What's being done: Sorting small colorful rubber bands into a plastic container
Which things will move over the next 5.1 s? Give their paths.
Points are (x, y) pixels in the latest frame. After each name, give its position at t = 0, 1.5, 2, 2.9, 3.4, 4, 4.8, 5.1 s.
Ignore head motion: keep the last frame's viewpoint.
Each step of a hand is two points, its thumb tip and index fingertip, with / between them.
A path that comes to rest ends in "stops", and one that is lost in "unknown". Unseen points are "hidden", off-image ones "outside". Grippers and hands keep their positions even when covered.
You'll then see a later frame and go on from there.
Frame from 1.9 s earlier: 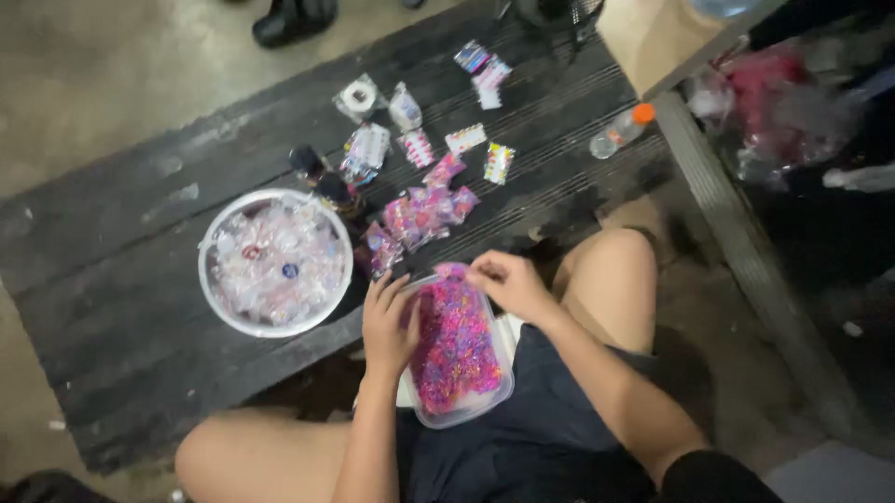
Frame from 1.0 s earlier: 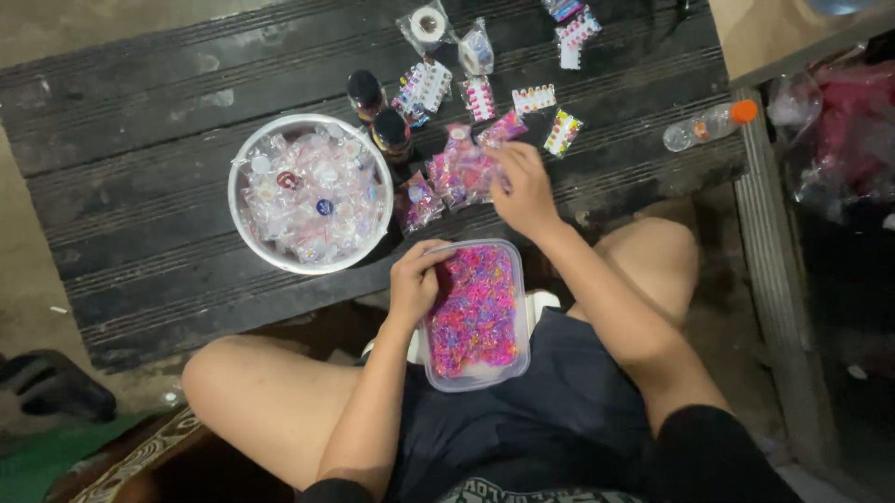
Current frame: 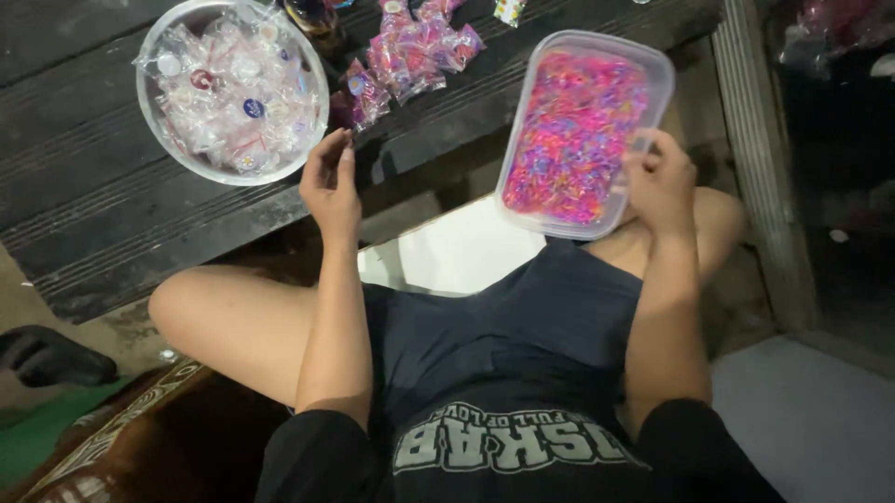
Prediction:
clear plastic container of colorful rubber bands: (583, 134) (576, 132) (521, 105) (436, 179) (421, 197) stops
left hand: (348, 148)/(342, 131) (465, 115)/(460, 89) (476, 98)/(470, 81) (396, 196)/(375, 163) (361, 176)/(336, 135) (603, 193)/(595, 130) (404, 187)/(387, 171) (364, 191)/(385, 207)
right hand: (624, 162)/(621, 141) (632, 123)/(640, 105) (564, 107)/(593, 66) (488, 150)/(487, 137) (404, 184)/(402, 116) (233, 440)/(151, 409) (432, 229)/(401, 161) (409, 218)/(395, 192)

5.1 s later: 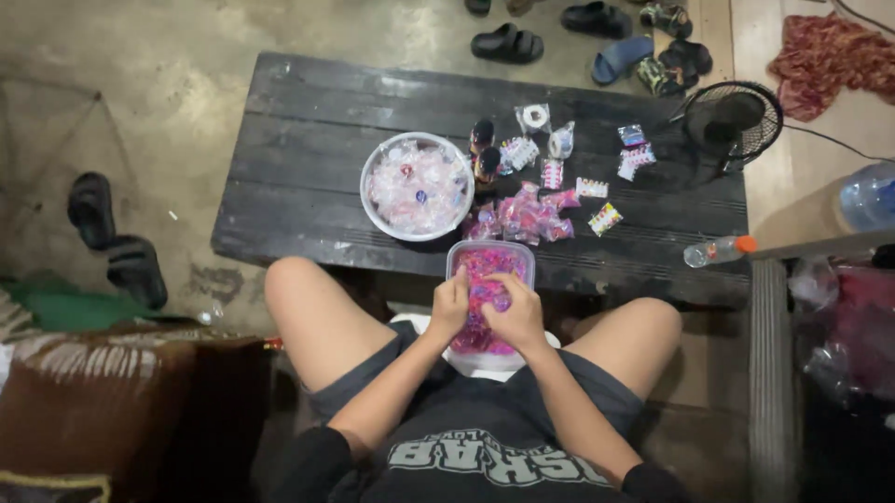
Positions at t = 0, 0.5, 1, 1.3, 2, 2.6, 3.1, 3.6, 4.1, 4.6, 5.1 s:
small clear bag with red round sticker: (407, 170) (407, 170) (410, 175) (412, 178) (417, 185) (500, 281) (503, 293) (497, 296) (507, 294) (493, 285) (497, 279)
left hand: (465, 272)/(469, 290) (513, 274)/(506, 246) (420, 177)/(418, 168) (406, 185)/(404, 176) (421, 192)/(422, 186) (498, 290)/(505, 286) (509, 303)/(507, 295) (494, 292)/(490, 287) (512, 296)/(503, 293) (495, 279)/(493, 283) (501, 280)/(493, 285)
right hand: (481, 304)/(483, 283) (496, 264)/(487, 262) (487, 247)/(469, 253) (480, 264)/(463, 274) (486, 269)/(473, 272) (508, 274)/(504, 271) (511, 291)/(511, 288) (509, 302)/(511, 287) (512, 294)/(515, 290) (496, 289)/(496, 281) (502, 290)/(505, 275)

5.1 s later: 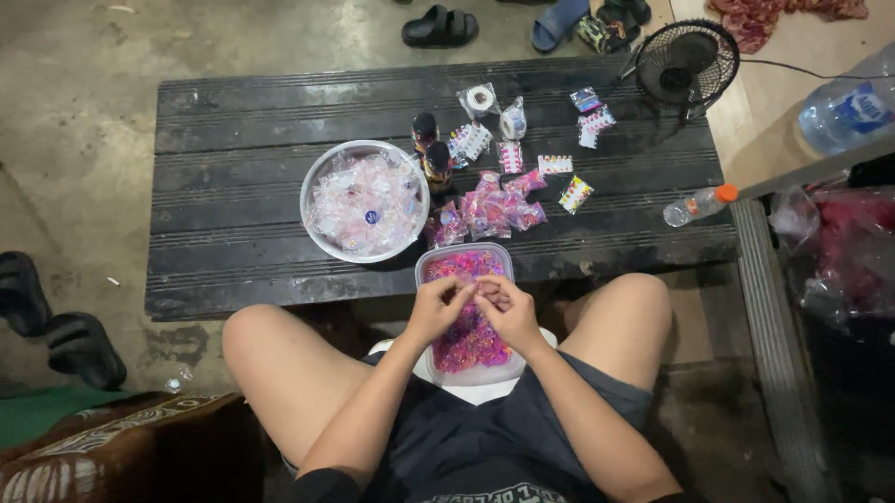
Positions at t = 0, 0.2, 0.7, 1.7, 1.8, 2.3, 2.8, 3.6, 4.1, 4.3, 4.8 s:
left hand: (476, 288)/(469, 295) (476, 291)/(467, 299) (474, 299)/(461, 307) (467, 281)/(463, 268) (463, 278)/(458, 266) (476, 281)/(472, 267) (477, 291)/(479, 257) (481, 305)/(485, 272) stops
right hand: (480, 297)/(479, 280) (481, 295)/(479, 283) (482, 297)/(481, 293) (485, 295)/(487, 295) (476, 298)/(480, 299) (486, 291)/(487, 295) (489, 287)/(490, 285) (481, 292)/(480, 290) stops

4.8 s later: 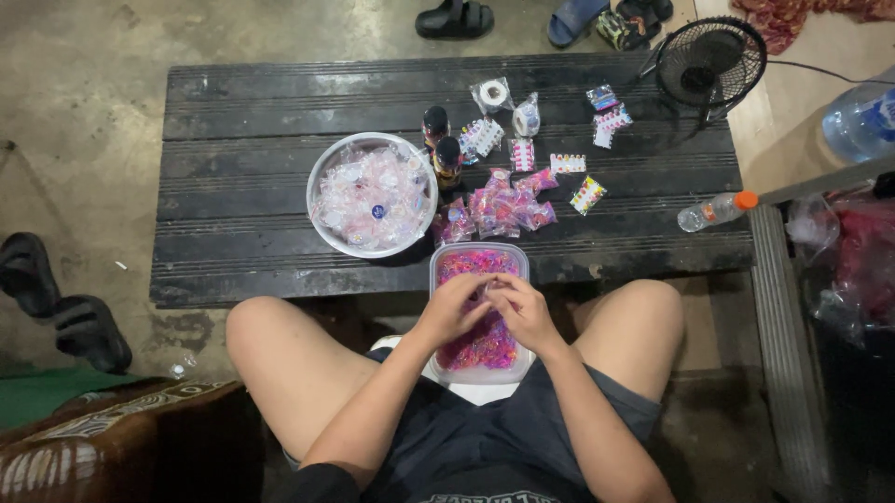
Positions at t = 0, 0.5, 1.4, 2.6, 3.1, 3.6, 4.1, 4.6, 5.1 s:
left hand: (490, 304)/(495, 279) (492, 307)/(496, 285) (482, 290)/(478, 268) (486, 295)/(483, 272) (487, 304)/(491, 283) (485, 304)/(487, 283) (481, 302)/(482, 280) (483, 297)/(481, 275) (482, 294)/(477, 273)
right hand: (493, 294)/(486, 299) (493, 294)/(487, 303) (502, 288)/(502, 285) (501, 286)/(500, 279) (489, 296)/(487, 290) (486, 296)/(488, 293) (491, 294)/(481, 277) (485, 308)/(484, 297) (485, 303)/(482, 297)

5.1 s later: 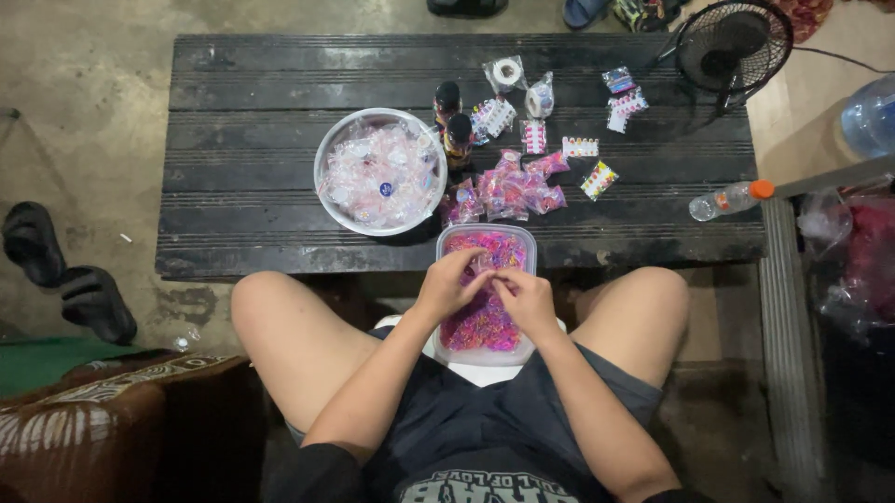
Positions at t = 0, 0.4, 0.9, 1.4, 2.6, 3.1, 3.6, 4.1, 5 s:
small clear bag with red round sticker: (482, 267) (480, 268) (472, 285) (476, 310) (477, 314) (481, 306) (481, 316) (479, 314) (473, 312)
left hand: (491, 273)/(487, 251) (490, 274)/(484, 253) (488, 293)/(482, 269) (490, 322)/(484, 300) (489, 322)/(489, 303) (483, 313)/(478, 289) (492, 328)/(493, 295) (491, 321)/(492, 295) (484, 317)/(486, 288)
right hand: (493, 282)/(490, 276) (499, 277)/(497, 271) (514, 272)/(515, 267) (505, 306)/(508, 302) (486, 316)/(482, 313) (498, 309)/(493, 315) (489, 310)/(494, 320) (489, 312)/(492, 323) (482, 320)/(482, 324)

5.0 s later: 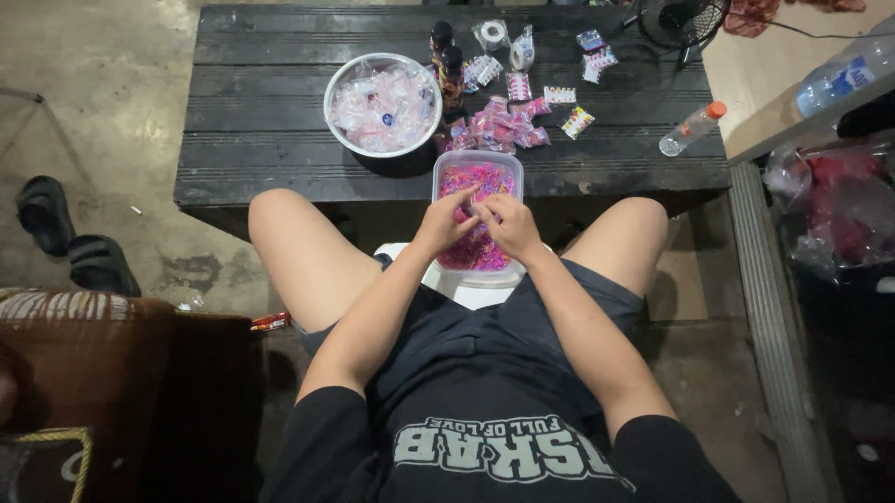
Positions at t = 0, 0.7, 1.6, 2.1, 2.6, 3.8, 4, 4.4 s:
right hand: (476, 206)/(477, 215) (490, 208)/(494, 196) (495, 203)/(493, 200) (484, 207)/(484, 204) (480, 211)/(482, 206) (485, 228)/(481, 222) (486, 219)/(481, 214) (490, 207)/(488, 204)

